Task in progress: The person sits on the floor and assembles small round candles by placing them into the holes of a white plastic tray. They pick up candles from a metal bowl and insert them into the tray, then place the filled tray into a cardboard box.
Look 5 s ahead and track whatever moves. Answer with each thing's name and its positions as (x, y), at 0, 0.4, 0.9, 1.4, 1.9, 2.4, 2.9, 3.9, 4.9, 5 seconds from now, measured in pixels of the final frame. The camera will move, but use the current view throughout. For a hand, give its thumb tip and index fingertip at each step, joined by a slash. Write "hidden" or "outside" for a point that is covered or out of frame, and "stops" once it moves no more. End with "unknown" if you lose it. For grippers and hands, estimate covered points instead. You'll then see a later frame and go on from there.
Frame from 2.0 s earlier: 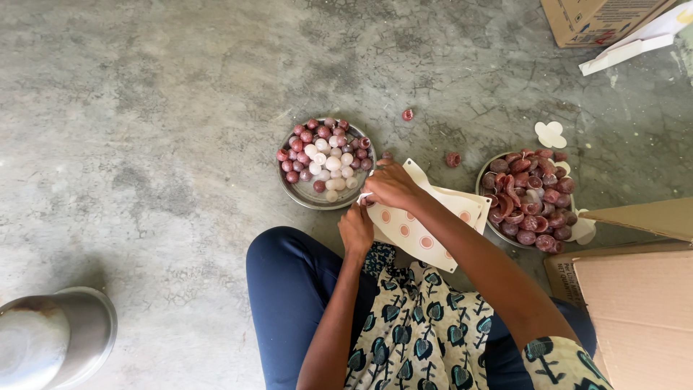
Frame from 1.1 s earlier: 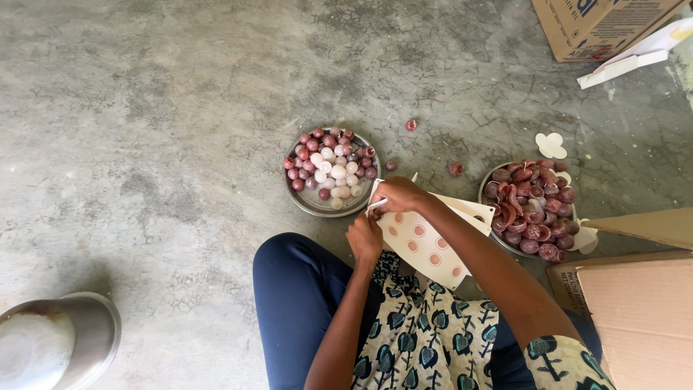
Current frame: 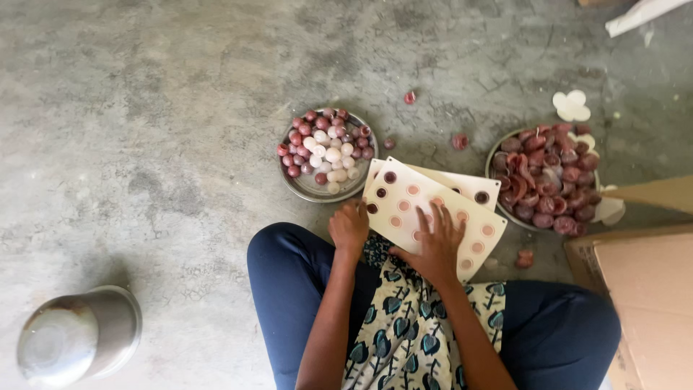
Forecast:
white silicone mold tray: (433, 218) (425, 220) (420, 208) (419, 202) (424, 202) (414, 214) (415, 214) (405, 220) stops
dark red ball candle: (371, 208) (367, 213) (359, 222) (359, 223) (359, 224) (359, 225) (361, 226) (358, 229) (370, 235) (373, 234)
red ball candle: (321, 179) (321, 179) (321, 179) (337, 181) (354, 183) (374, 186) (387, 194) stops
left hand: (362, 198)/(355, 211) (374, 178)/(364, 183) (364, 181)/(359, 184) (373, 180)/(368, 176) (375, 178)/(372, 180) (361, 178)/(370, 182) (381, 186)/(373, 192) (388, 198)/(375, 195) stops
right hand: (394, 246)/(416, 206) (419, 242)/(399, 219) (409, 249)/(389, 227) (302, 177)/(294, 176) (302, 157)/(289, 145) (377, 194)/(380, 187) (394, 201)/(390, 191) (390, 205)/(389, 192) (382, 198)/(388, 181) (381, 196)/(390, 182)

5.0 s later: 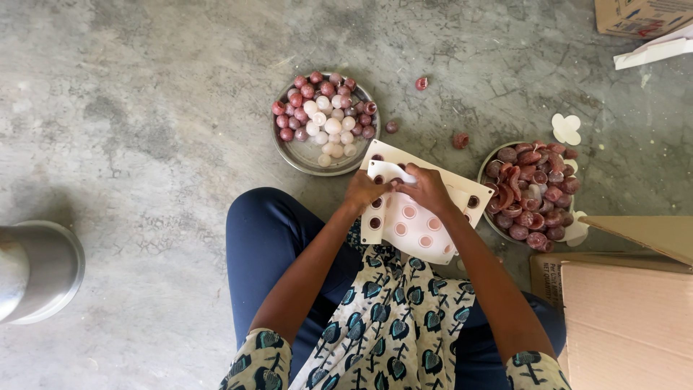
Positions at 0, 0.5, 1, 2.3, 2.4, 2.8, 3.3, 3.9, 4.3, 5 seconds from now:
white silicone mold tray: (412, 213) (413, 218) (416, 219) (406, 210) (410, 217) (408, 215) (419, 200) (422, 192) (441, 197) (431, 194)
grayish purple ball candle: hidden hidden hidden hidden hidden hidden (438, 198) (411, 185) stops
left hand: (395, 187)/(388, 186) (396, 183)/(387, 179) (390, 186)/(395, 174) (388, 189)/(385, 178) (394, 190)/(388, 176) (397, 184)/(390, 169) (396, 180)/(386, 172) (369, 183)/(349, 182) (391, 186)/(388, 182) (393, 187)/(386, 182)
right hand: (393, 186)/(403, 174) (396, 185)/(399, 174) (396, 177)/(403, 171) (359, 144)/(351, 137) (321, 146)/(313, 135) (298, 141)/(289, 131) (428, 200)/(440, 186) (407, 192)/(415, 178) (404, 195)/(409, 179) (405, 190)/(408, 175)

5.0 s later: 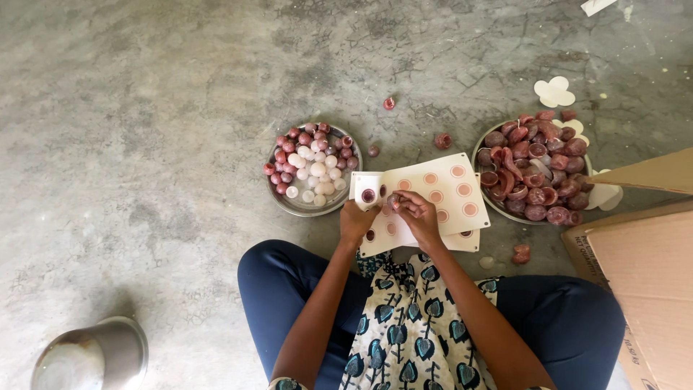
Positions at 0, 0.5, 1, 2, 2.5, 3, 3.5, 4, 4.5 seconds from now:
red ball candle: (383, 191) (375, 187) (376, 191) (378, 193) (384, 201) (382, 196) (390, 202) (387, 197) (391, 205)
grayish purple ball candle: (393, 200) (389, 198) (382, 212) (380, 215) (382, 216) (383, 217) stops
left hand: (381, 207)/(375, 204) (369, 198)/(371, 195) (378, 206)/(375, 202) (380, 206)/(378, 199) (380, 209)/(380, 204) (380, 207)/(377, 198) (384, 212)/(385, 206) stops
right hand: (394, 207)/(394, 191) (389, 210)/(388, 191) (383, 220)/(379, 205) (383, 224)/(380, 209) (384, 221)/(380, 214) (382, 219)/(381, 207) (382, 220)/(399, 213) (385, 215)/(397, 212) (380, 215)/(401, 215)

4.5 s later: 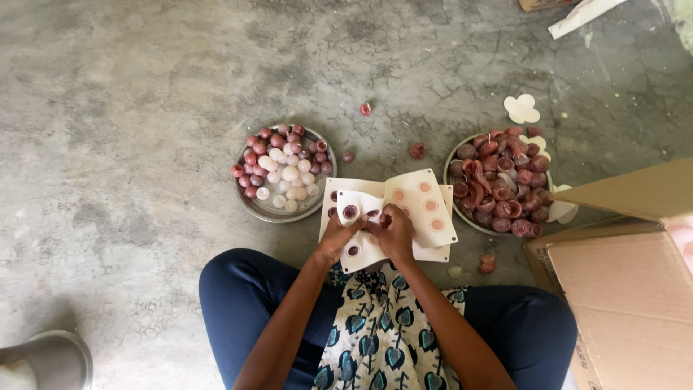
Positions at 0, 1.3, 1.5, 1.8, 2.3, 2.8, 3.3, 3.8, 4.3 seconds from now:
white silicone mold tray: (394, 219) (397, 226) (394, 239) (401, 246) (409, 237) (416, 243) (412, 231) (413, 212) (419, 210)
red ball candle: (372, 213) (376, 214) (383, 225) hidden hidden hidden hidden (377, 199) (382, 197)
grayish purple ball candle: (368, 227) (372, 234) hidden hidden hidden hidden hidden hidden (385, 216)
left hand: (366, 221)/(366, 215) (373, 236)/(371, 226) (374, 234)/(371, 223) (369, 227)/(372, 218) (374, 221)/(373, 217) (379, 231)/(376, 219) (378, 211)/(369, 212) (382, 220)/(370, 220) (386, 218)/(371, 216)
right hand: (361, 223)/(382, 224) (370, 239)/(380, 195) (373, 237)/(376, 203) (379, 227)/(382, 213) (390, 227)/(389, 210) (393, 223)/(404, 217) (388, 211)/(401, 203) (289, 189)/(273, 181) (260, 189)/(255, 179)

